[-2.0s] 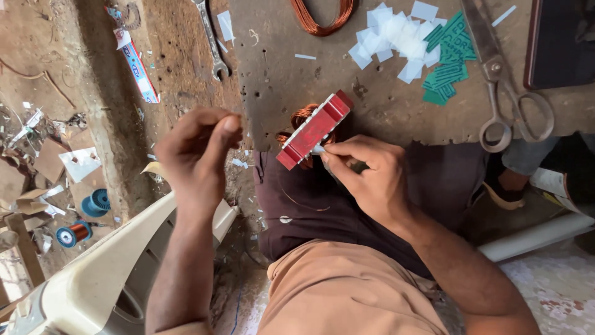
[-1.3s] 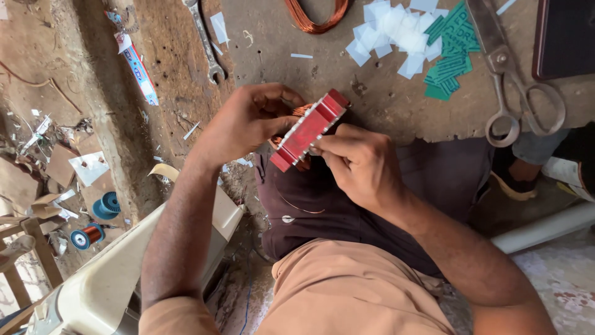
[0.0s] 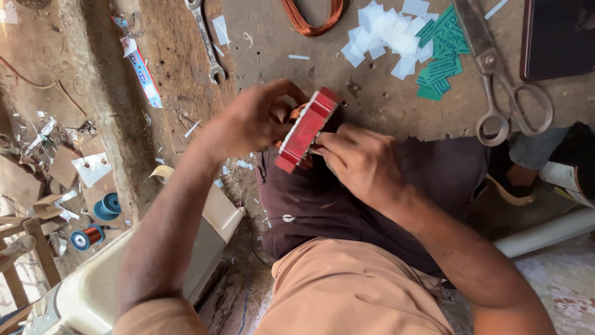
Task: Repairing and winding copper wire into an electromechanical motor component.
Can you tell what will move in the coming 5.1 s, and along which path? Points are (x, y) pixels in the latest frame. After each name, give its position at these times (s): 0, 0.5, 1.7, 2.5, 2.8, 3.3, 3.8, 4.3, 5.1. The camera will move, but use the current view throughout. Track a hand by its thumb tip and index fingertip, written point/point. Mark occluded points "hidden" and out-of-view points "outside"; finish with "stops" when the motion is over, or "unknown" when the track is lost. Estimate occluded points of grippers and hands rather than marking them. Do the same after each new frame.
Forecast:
left hand: (300, 127)/(306, 103) (282, 138)/(303, 70) (277, 119)/(303, 70) (286, 110)/(302, 77) (288, 125)/(296, 72) (293, 130)/(294, 75) (292, 115)/(303, 132) (295, 107)/(304, 129) (298, 110)/(304, 130)
right hand: (320, 152)/(324, 140) (319, 130)/(325, 112) (325, 124)/(324, 109) (326, 114)/(322, 105) (343, 134)/(337, 92) (325, 122)/(316, 75) (326, 132)/(330, 112) (326, 146)/(322, 140) (329, 151)/(324, 125)

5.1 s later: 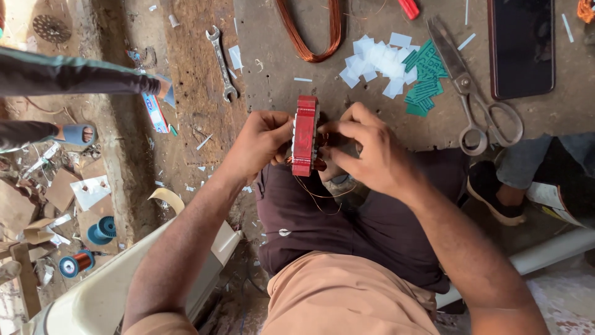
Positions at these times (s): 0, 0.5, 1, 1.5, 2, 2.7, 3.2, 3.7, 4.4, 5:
left hand: (299, 120)/(304, 139) (297, 136)/(304, 128) (297, 138)/(298, 119) (295, 138)/(302, 121) (290, 127)/(294, 123) (292, 129)/(309, 98) (286, 121)/(287, 119) (302, 135)/(316, 130) (298, 133)/(304, 119) (298, 129)/(302, 123)
right hand: (329, 154)/(323, 131) (332, 140)/(325, 128) (329, 134)/(327, 123) (328, 131)/(327, 123) (317, 141)/(321, 123) (325, 136)/(331, 125) (346, 133)/(332, 121) (343, 153)/(338, 134) (333, 131)/(333, 125) (325, 141)/(327, 124)

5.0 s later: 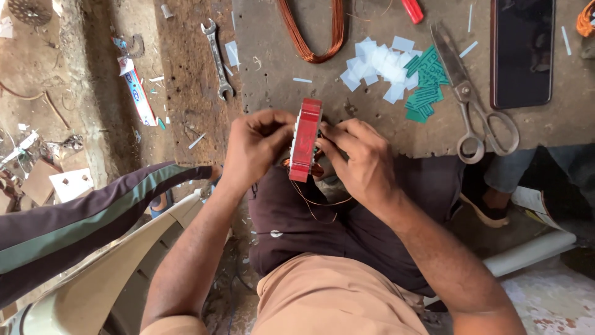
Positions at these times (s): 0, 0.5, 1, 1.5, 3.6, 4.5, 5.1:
small white insulation paper piece: (394, 93) (394, 93) (394, 93) (359, 152) (335, 128) hidden hidden
left hand: (293, 129)/(297, 123) (292, 128)/(306, 97) (298, 131)/(304, 92) (285, 179)/(277, 179) (213, 274)/(210, 276) (300, 125)/(314, 96) (305, 126)/(318, 95)
right hand: (321, 142)/(324, 125) (319, 140)/(328, 127) (369, 118)/(375, 104) (363, 173)/(367, 167) (338, 132)/(339, 127) (337, 132)/(340, 127) (334, 126)/(351, 114)

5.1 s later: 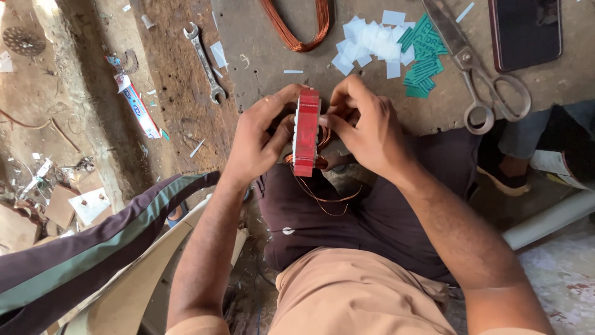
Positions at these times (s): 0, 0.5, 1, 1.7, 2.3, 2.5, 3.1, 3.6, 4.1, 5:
red motor stator with copper windings: (306, 132) (303, 134) (291, 123) (302, 119) (303, 147) (304, 136) (308, 115) (314, 108) (318, 101) (317, 109)
left hand: (291, 121)/(299, 88) (285, 121)/(298, 86) (297, 138)/(272, 107) (286, 108)/(295, 101) (290, 113)/(295, 129) (258, 145)/(252, 118) (287, 124)/(288, 102) (297, 111)/(300, 95) (303, 108)/(307, 97) (301, 113)/(310, 107)
right hand: (321, 118)/(336, 104) (320, 117)/(329, 109) (312, 170)/(307, 150) (299, 177)/(297, 162) (318, 174)/(315, 154) (300, 183)/(306, 167) (325, 149)/(304, 138) (322, 141)/(309, 132) (321, 134)/(313, 130) (305, 155)/(291, 153)

